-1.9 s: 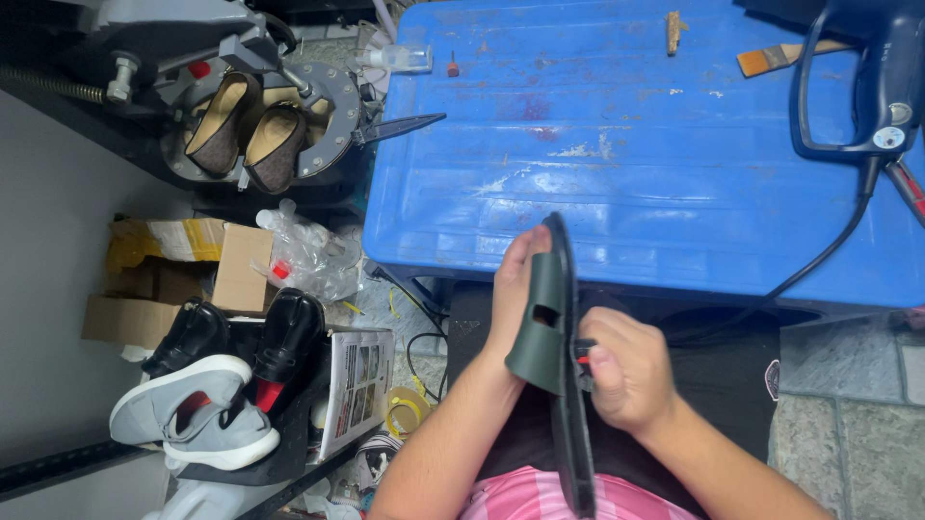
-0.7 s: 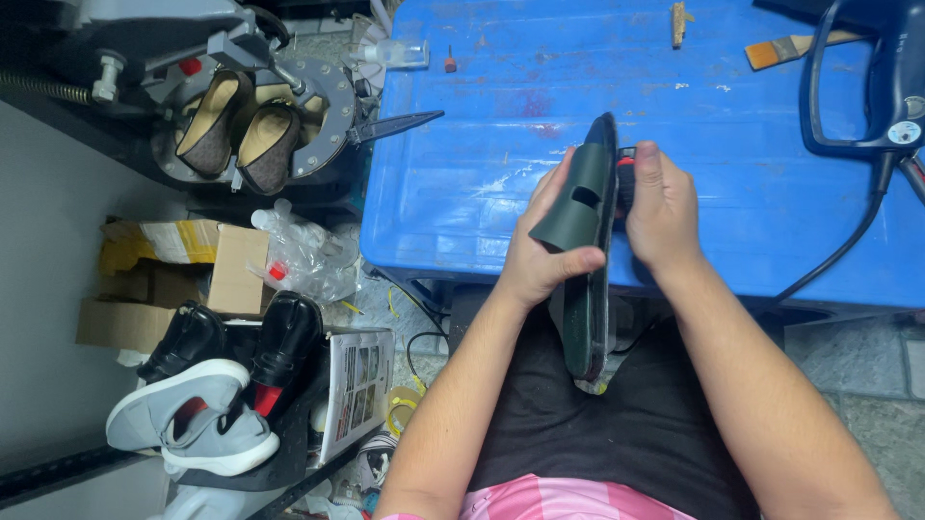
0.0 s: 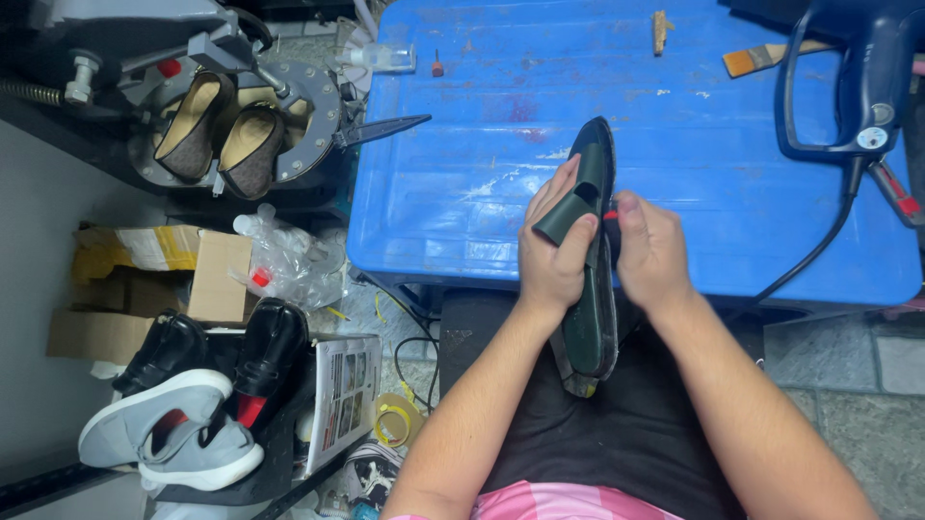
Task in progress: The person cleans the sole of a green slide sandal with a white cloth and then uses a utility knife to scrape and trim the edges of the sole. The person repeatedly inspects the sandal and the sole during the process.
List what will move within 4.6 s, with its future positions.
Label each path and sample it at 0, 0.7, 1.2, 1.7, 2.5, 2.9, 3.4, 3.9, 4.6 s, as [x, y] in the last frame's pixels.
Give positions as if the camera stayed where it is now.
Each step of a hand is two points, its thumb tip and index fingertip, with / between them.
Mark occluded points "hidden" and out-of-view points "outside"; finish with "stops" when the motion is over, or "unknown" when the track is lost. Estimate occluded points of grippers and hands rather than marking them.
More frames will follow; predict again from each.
green slide sandal with black sole: [593, 248] [591, 240] [596, 241] [593, 234] [504, 234] [538, 300] [581, 289] [613, 379] [591, 320]
black and red folding utility knife: [613, 224] [614, 223] [601, 279] [577, 346] [672, 213] stops
left hand: [589, 220]/[581, 167] [589, 218]/[589, 165] [588, 218]/[588, 159] [583, 214]/[581, 150] [454, 207]/[394, 193] [470, 330]/[422, 269] [589, 324]/[573, 272] [622, 273]/[607, 205] [570, 175]/[521, 176]
right hand: [629, 199]/[605, 214] [631, 199]/[627, 227] [609, 259]/[612, 284] [586, 328]/[592, 345] [576, 307]/[577, 243] [617, 317]/[596, 282] [604, 345]/[657, 227] [632, 287]/[554, 277] [644, 361]/[615, 314]

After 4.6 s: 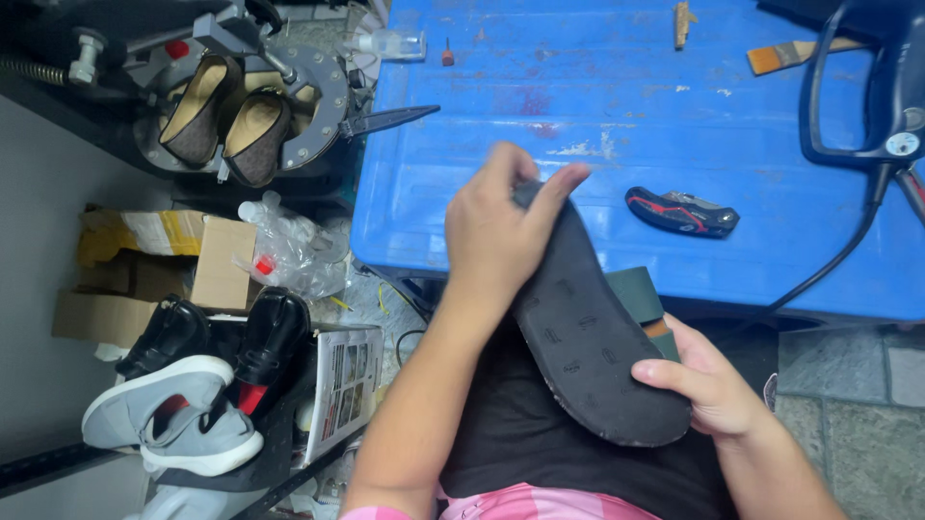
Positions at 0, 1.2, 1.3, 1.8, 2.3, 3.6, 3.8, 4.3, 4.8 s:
green slide sandal with black sole: [593, 325] [571, 274] [577, 268] [589, 272] [590, 270] [609, 382] [643, 375] [621, 386] [635, 361]
black and red folding utility knife: [682, 212] [704, 198] [744, 163] [632, 159] [645, 128] [650, 175] stops
left hand: [576, 176]/[525, 175] [531, 189]/[547, 183] [532, 188]/[547, 171] [508, 157]/[554, 123] [550, 169]/[565, 150] [604, 293]/[632, 282] [622, 295]/[664, 300] [695, 235]/[678, 228] [623, 297]/[649, 272]
right hand: [646, 368]/[617, 318] [681, 239]/[729, 209] [702, 219]/[767, 193] [630, 197]/[649, 138] [643, 166]/[656, 111] [673, 307]/[602, 275] [671, 280]/[603, 259] [686, 271]/[637, 255] [679, 265]/[650, 255]

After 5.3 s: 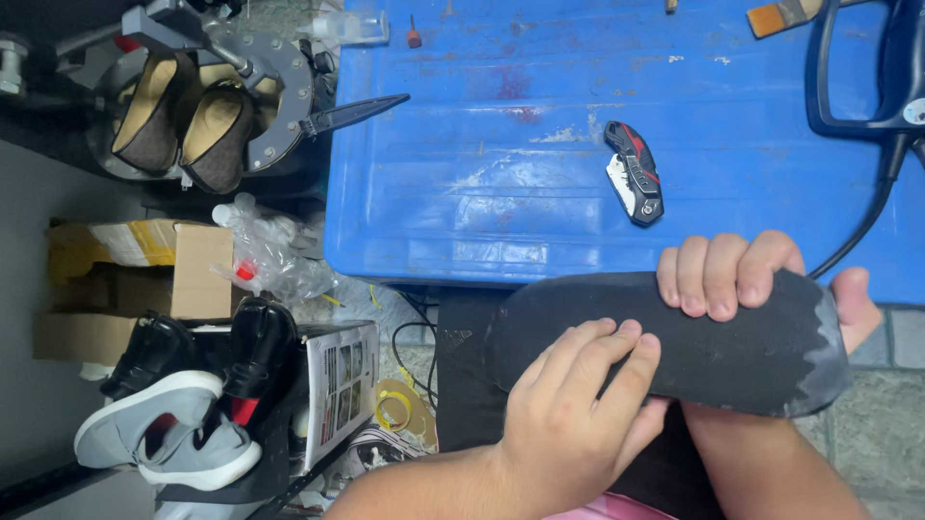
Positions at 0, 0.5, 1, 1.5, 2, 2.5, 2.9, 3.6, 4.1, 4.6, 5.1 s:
green slide sandal with black sole: [672, 344] [620, 255] [637, 283] [631, 329] [630, 344] [634, 335] [636, 335] [642, 327] [710, 249] [760, 259] [750, 256]
left hand: [666, 399]/[662, 338] [592, 372]/[619, 355] [636, 302]/[626, 234] [649, 305]/[627, 235] [650, 315]/[641, 277] [657, 315]/[653, 273] [619, 267]/[624, 253] [674, 277]/[658, 177] [811, 503]/[730, 326] [741, 432]/[733, 346] [679, 297]/[703, 255]
right hand: [883, 272]/[765, 296] [673, 329]/[634, 253] [660, 301]/[666, 234] [652, 315]/[645, 252] [657, 305]/[652, 281] [663, 286]/[651, 259] [667, 295]/[649, 248] [688, 303]/[627, 276] [798, 244]/[716, 221] [845, 262]/[743, 215] [813, 309]/[861, 212]

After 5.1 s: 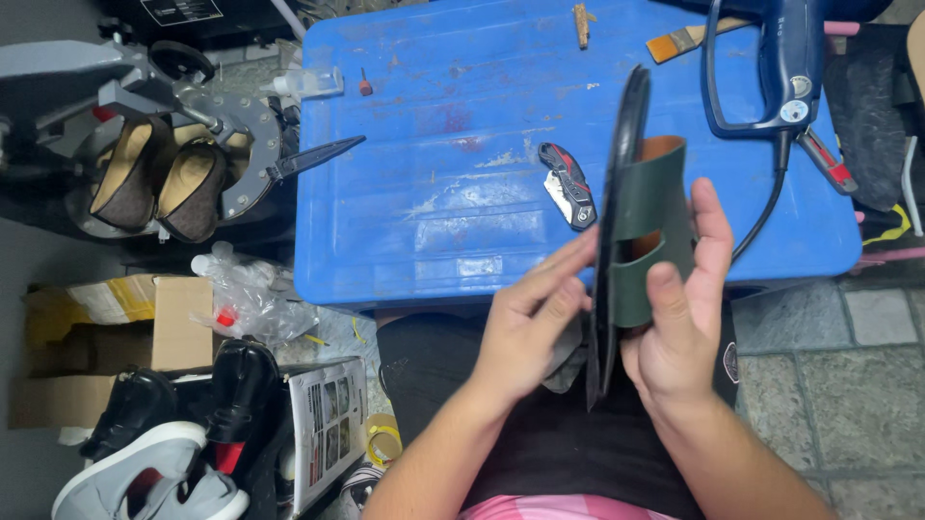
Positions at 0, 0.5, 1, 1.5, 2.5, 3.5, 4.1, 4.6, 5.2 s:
green slide sandal with black sole: [627, 238] [555, 239] [545, 240] [512, 310] [561, 326] [591, 327] [578, 296] [551, 275] [549, 279]
left hand: [578, 281]/[597, 244] [460, 225]/[564, 208] [428, 229]/[501, 207] [363, 201]/[516, 173] [538, 274]/[555, 212] [535, 323]/[575, 273] [511, 307]/[548, 263] [484, 287]/[508, 246] [474, 291]/[492, 253]
right hand: [669, 271]/[708, 192] [568, 324]/[675, 200] [556, 298]/[553, 259] [537, 336]/[522, 297] [598, 330]/[573, 285] [629, 324]/[584, 278] [628, 276]/[608, 242] [606, 250]/[597, 218] [622, 248]/[628, 222]

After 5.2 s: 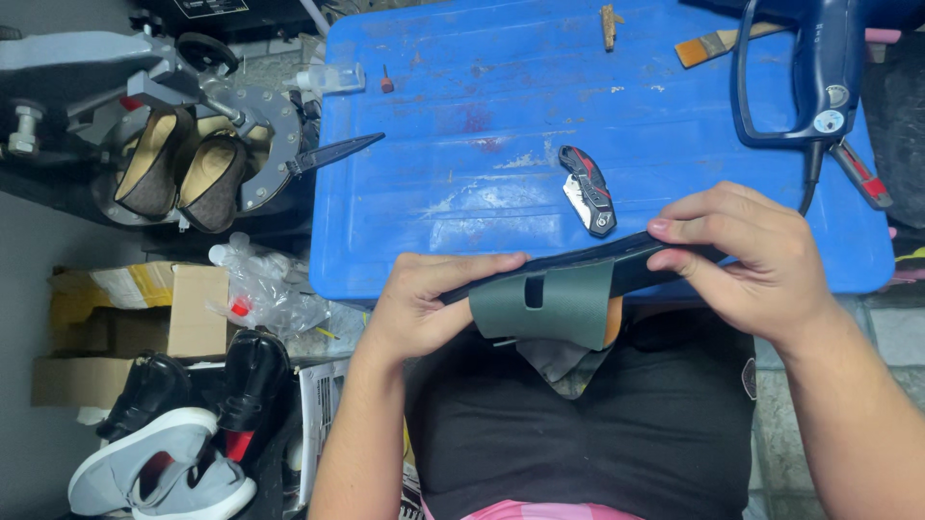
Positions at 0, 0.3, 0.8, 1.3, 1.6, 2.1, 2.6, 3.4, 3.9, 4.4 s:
green slide sandal with black sole: [571, 286] [570, 296] [570, 323] [600, 326] [608, 328] [596, 310] [595, 343] [580, 335] [589, 341] [619, 316]
left hand: [494, 294]/[514, 257] [493, 303]/[512, 267] [477, 350]/[483, 314] [517, 382]/[509, 342] [521, 380]/[513, 339] [478, 350]/[501, 278] [572, 316]/[590, 269] [509, 331]/[513, 286] [535, 359]/[540, 292] [538, 327]/[553, 271]
right hand: [649, 259]/[657, 232] [638, 282]/[637, 236] [669, 270]/[660, 234] [679, 253]/[691, 196] [661, 271]/[694, 225] [617, 299]/[613, 239] [597, 334]/[586, 289] [627, 382]/[597, 275] [618, 333]/[602, 291] [644, 312]/[642, 257]

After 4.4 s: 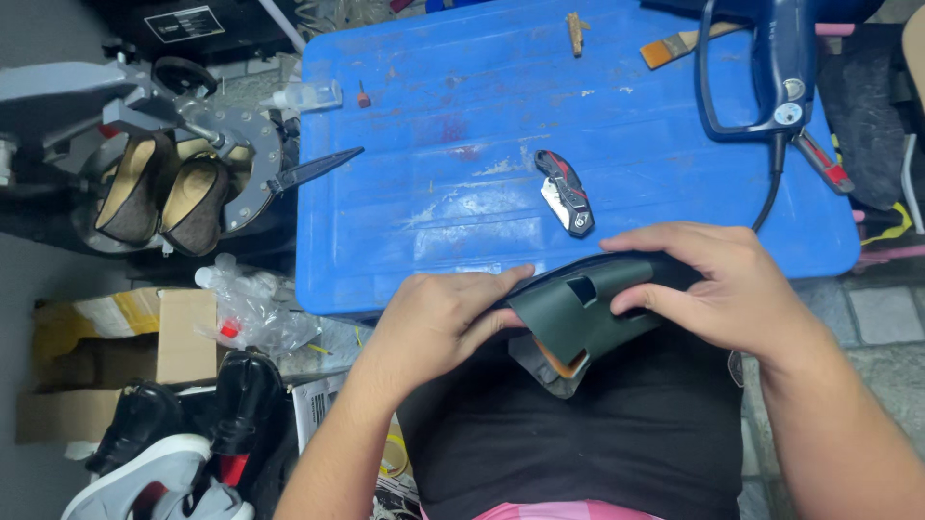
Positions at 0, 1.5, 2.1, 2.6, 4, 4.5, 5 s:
green slide sandal with black sole: [596, 303] [581, 317] [535, 247] [576, 204] [633, 200] [709, 221] [706, 240]
left hand: [519, 318]/[532, 264] [542, 346]/[532, 306] [523, 307]/[505, 270] [559, 286]/[549, 245] [708, 433]/[649, 305] [632, 366]/[600, 308] [595, 341]/[594, 294]
right hand: [620, 299]/[614, 246] [636, 226]/[617, 196] [548, 340]/[543, 316] [579, 294]/[574, 268] [618, 228]/[549, 242] [594, 283]/[573, 270] [601, 271]/[537, 251]

